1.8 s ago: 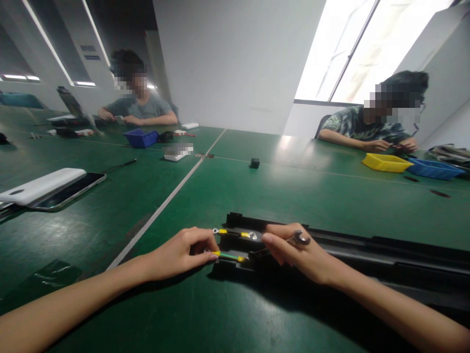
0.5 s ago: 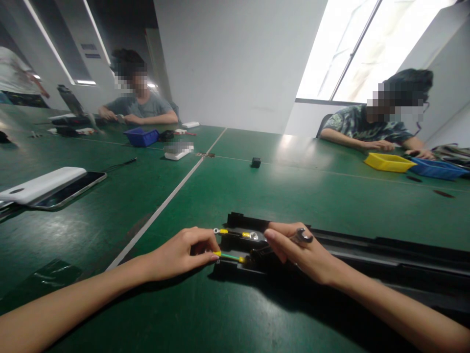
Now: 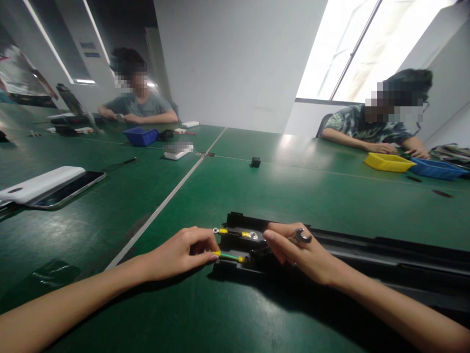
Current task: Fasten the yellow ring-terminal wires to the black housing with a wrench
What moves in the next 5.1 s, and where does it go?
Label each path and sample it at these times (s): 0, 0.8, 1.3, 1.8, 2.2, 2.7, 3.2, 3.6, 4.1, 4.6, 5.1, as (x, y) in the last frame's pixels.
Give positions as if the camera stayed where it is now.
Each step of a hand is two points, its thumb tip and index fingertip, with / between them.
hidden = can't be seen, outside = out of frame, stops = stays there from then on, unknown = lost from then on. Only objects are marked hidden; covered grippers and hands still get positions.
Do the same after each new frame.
right hand: (263, 231)/(281, 259) (264, 228)/(280, 257) (263, 231)/(279, 259) (263, 232)/(279, 259) (270, 222)/(285, 255) (263, 230)/(278, 258) (262, 232)/(278, 258) stops

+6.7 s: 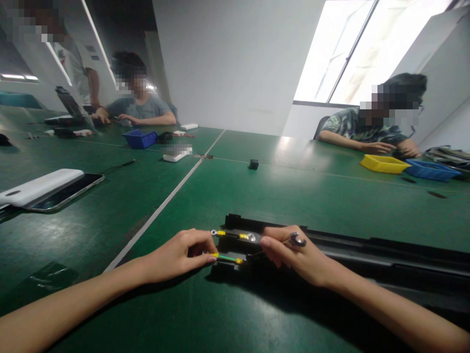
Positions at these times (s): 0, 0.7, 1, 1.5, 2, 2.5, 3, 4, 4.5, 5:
right hand: (257, 238)/(274, 262) (261, 233)/(276, 259) (260, 235)/(275, 261) (258, 237)/(276, 262) (259, 239)/(275, 263) (265, 232)/(279, 260) (261, 236)/(276, 261) (266, 231)/(280, 258) (262, 235)/(277, 262) (261, 233)/(276, 260)

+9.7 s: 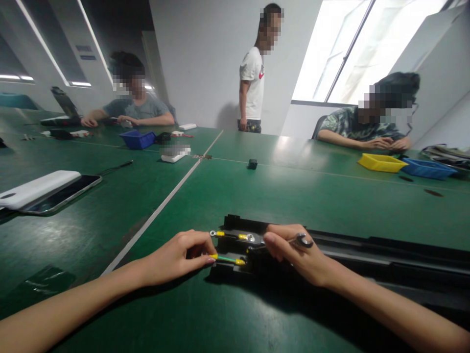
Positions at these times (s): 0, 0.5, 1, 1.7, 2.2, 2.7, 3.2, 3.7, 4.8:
right hand: (264, 233)/(278, 260) (259, 236)/(274, 261) (258, 241)/(274, 264) (261, 240)/(277, 265) (260, 236)/(275, 261) (259, 241)/(275, 264) (257, 242)/(274, 266) (265, 239)/(279, 265) (259, 239)/(275, 263)

